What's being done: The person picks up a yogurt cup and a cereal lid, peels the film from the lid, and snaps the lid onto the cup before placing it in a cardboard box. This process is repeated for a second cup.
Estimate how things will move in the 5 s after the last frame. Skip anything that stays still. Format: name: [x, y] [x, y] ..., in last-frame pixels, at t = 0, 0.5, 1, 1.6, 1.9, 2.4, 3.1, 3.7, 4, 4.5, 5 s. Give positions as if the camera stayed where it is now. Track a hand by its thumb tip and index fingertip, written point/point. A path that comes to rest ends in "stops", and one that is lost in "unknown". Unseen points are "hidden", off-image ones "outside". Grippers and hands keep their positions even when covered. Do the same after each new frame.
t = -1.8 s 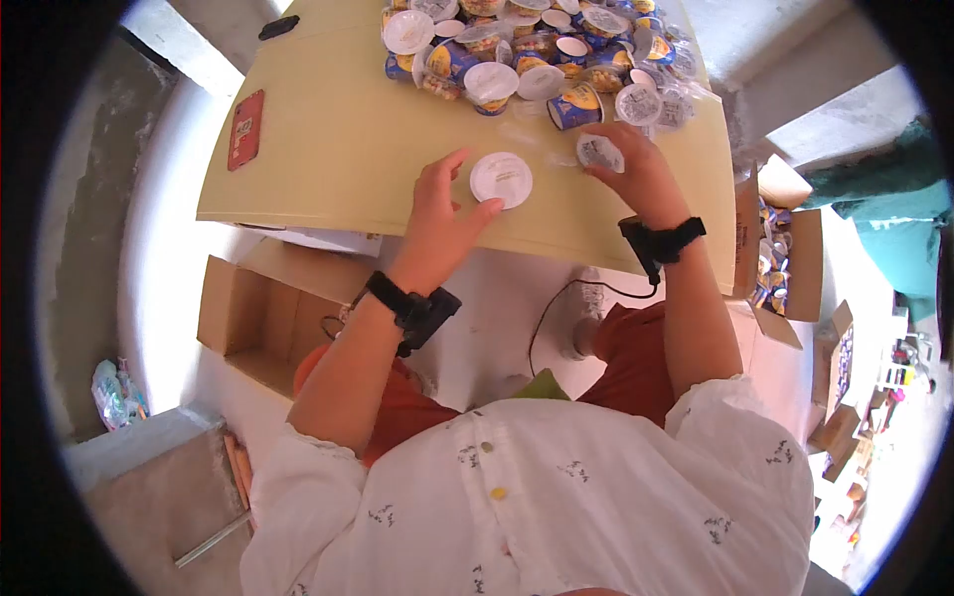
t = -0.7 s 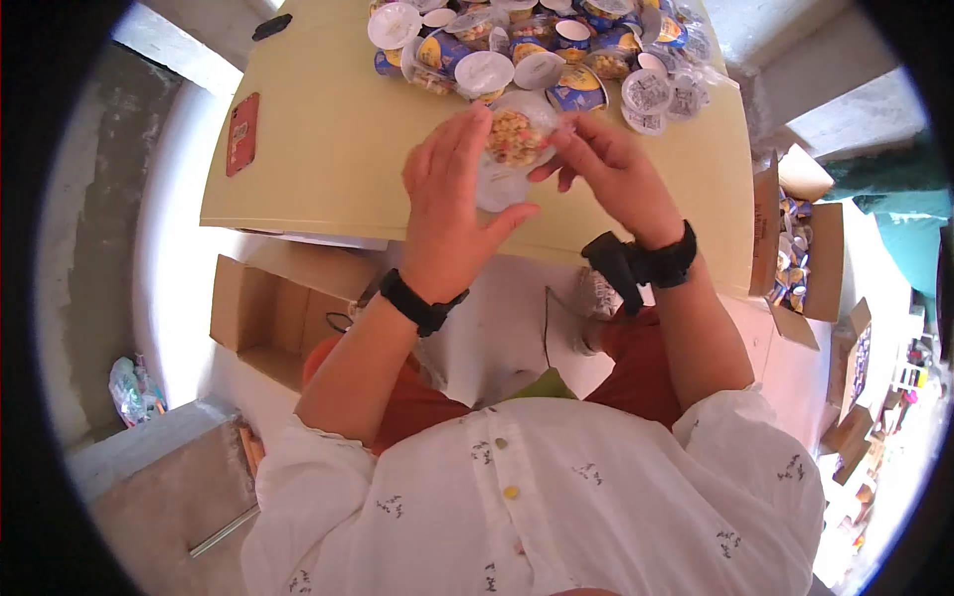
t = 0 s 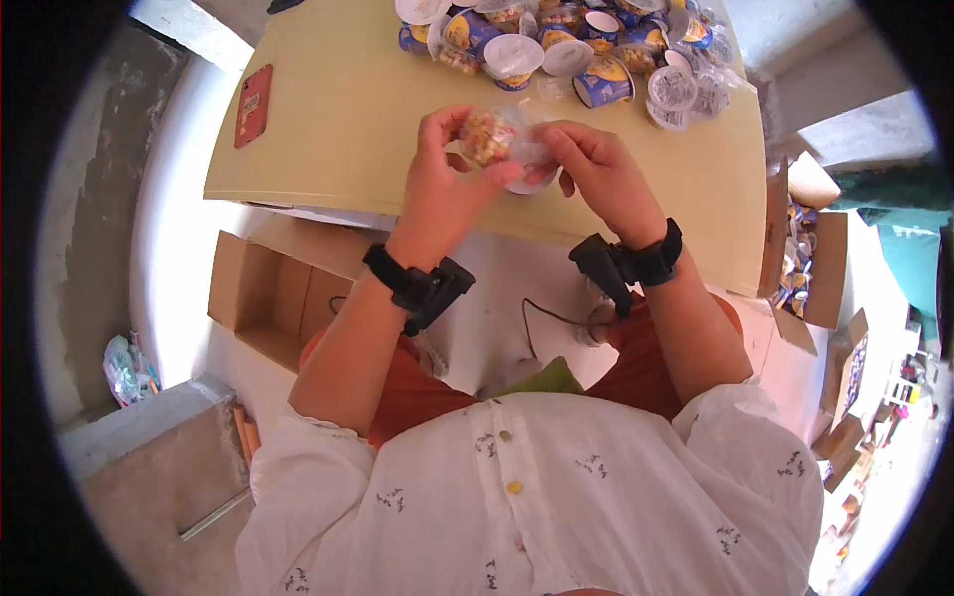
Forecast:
blue yogurt cup with white top: [532, 173] [532, 173] [532, 173] [533, 173] [531, 174] [529, 176] [528, 174] [534, 173] [529, 172] [513, 170] [510, 169]
clear lid filled with cereal: [490, 139] [488, 139] [522, 156] [525, 159] [526, 160] [526, 162] [523, 161] [525, 157] [523, 160] [510, 155] [509, 154]
left hand: [513, 168]/[465, 112] [513, 169]/[466, 109] [536, 191]/[508, 120] [541, 193]/[515, 123] [539, 195]/[513, 128] [538, 196]/[514, 128] [404, 116]/[381, 100] [548, 195]/[512, 128] [539, 189]/[510, 130] [529, 190]/[497, 122] [529, 190]/[492, 125]
right hand: [545, 135]/[525, 141] [533, 143]/[532, 133] [564, 123]/[551, 121] [552, 144]/[536, 129] [552, 149]/[535, 131] [553, 151]/[532, 130] [555, 151]/[535, 132] [557, 152]/[540, 131] [553, 150]/[534, 132] [547, 163]/[534, 124] [545, 166]/[531, 128]

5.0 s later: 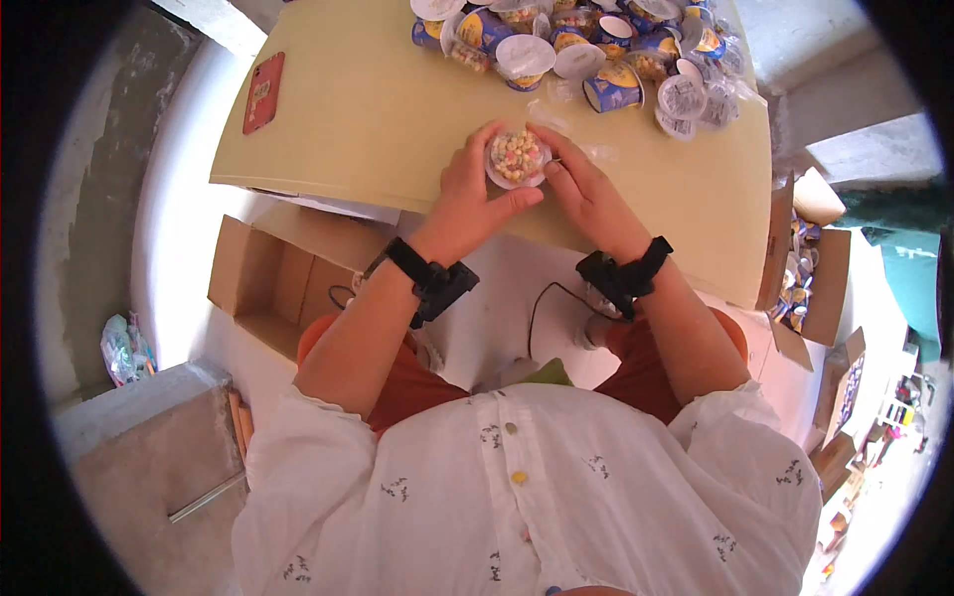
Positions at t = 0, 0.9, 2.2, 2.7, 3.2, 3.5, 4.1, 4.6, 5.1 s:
blue yogurt cup with white top: [516, 170] [512, 166] [510, 173] [511, 175] [510, 170] [510, 167] [505, 167] [485, 158] [329, 199]
clear lid filled with cereal: [516, 155] [512, 152] [511, 157] [513, 159] [514, 159] [516, 156] [509, 155] [503, 151] [358, 171]
left hand: [534, 191]/[501, 125] [538, 189]/[497, 124] [526, 199]/[498, 127] [532, 204]/[498, 132] [519, 194]/[503, 129] [507, 186]/[485, 120] [516, 191]/[492, 127] [510, 187]/[476, 120] [362, 225]/[341, 160]
right hand: [551, 169]/[539, 130] [541, 174]/[533, 129] [533, 189]/[530, 136] [534, 191]/[530, 140] [534, 188]/[532, 137] [531, 189]/[537, 135] [526, 188]/[525, 134] [520, 180]/[523, 121] [381, 223]/[381, 149]

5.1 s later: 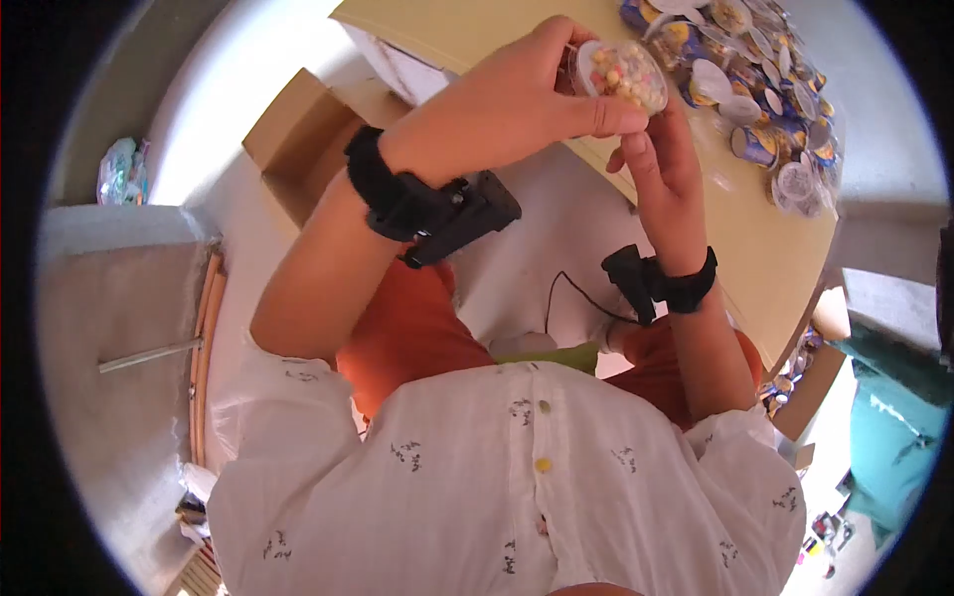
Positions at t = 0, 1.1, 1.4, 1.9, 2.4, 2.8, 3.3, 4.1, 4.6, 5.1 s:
blue yogurt cup with white top: [596, 80] [301, 168] [308, 173] [322, 182] [347, 201] [367, 208] hidden hidden hidden hidden
clear lid filled with cereal: [625, 79] [297, 137] [304, 145] [317, 159] [350, 188] [370, 199] hidden hidden hidden hidden
left hand: [629, 124]/[599, 59] [293, 168]/[291, 139] [299, 174]/[299, 148] [305, 175]/[314, 160] [342, 188]/[335, 191] [366, 199]/[362, 203] [379, 206]/[376, 204] [376, 144]/[380, 147] [503, 50]/[490, 61] [707, 146]/[707, 126]
right hand: [619, 134]/[636, 77] [306, 144]/[314, 130] [314, 152]/[320, 134] [324, 168]/[323, 146] [350, 145]/[364, 143] [342, 131]/[348, 135] [352, 131]/[355, 136] [387, 99]/[381, 104] [652, 118]/[636, 97] [746, 182]/[753, 165]

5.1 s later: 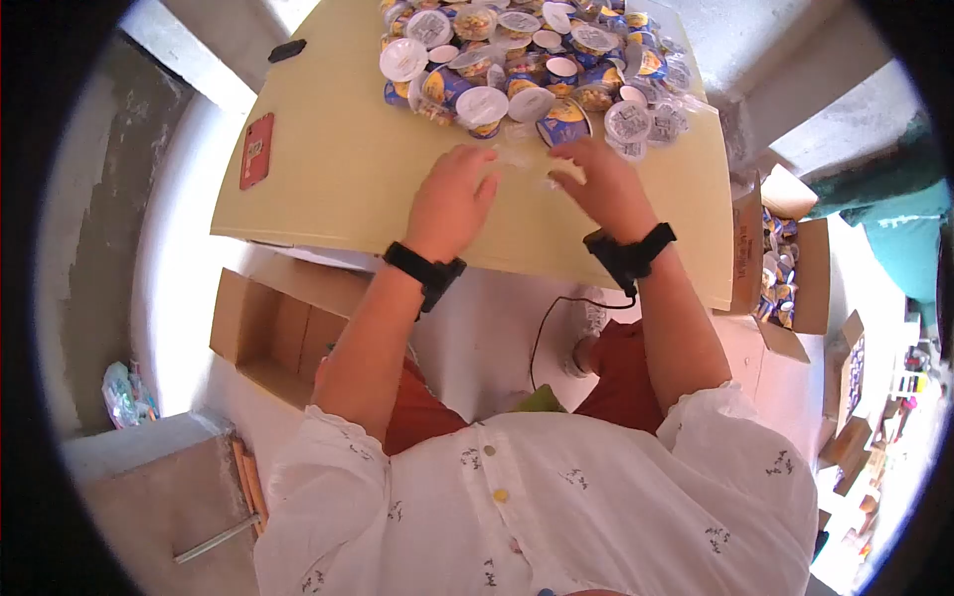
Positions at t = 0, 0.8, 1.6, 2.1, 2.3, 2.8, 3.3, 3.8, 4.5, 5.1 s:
blue yogurt cup with white top: [481, 110] [485, 105] [488, 105] [484, 110] [483, 119] [494, 192] [486, 194] [486, 194] [486, 198] [485, 202]
clear lid filled with cereal: [628, 122] [628, 122] [625, 122] [619, 136] [625, 128] [557, 130] [485, 163] [483, 173] [484, 186] [486, 189]
left hand: [493, 175]/[487, 156] [497, 140]/[496, 103] [503, 132]/[505, 92] [491, 128]/[504, 95] [481, 140]/[506, 107] [486, 219]/[507, 175] [496, 185]/[470, 136] [499, 206]/[475, 147] [494, 211]/[477, 155] [495, 212]/[476, 157]
right hand: [557, 173]/[555, 152] [560, 202]/[567, 191] [621, 139]/[628, 118] [641, 140]/[651, 119] [650, 127]/[655, 118] [582, 141]/[596, 133] [514, 178]/[524, 165] [530, 201]/[513, 172] [517, 207]/[498, 163] [512, 201]/[502, 155]

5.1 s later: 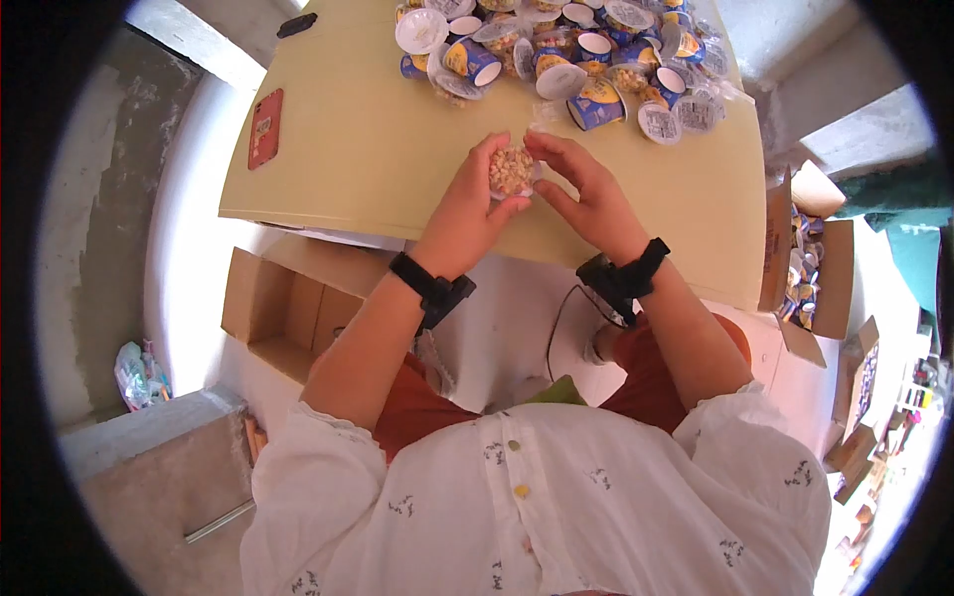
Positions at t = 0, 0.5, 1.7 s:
right hand: [541, 187]/[532, 137] [535, 187]/[527, 137] [520, 196]/[516, 146]

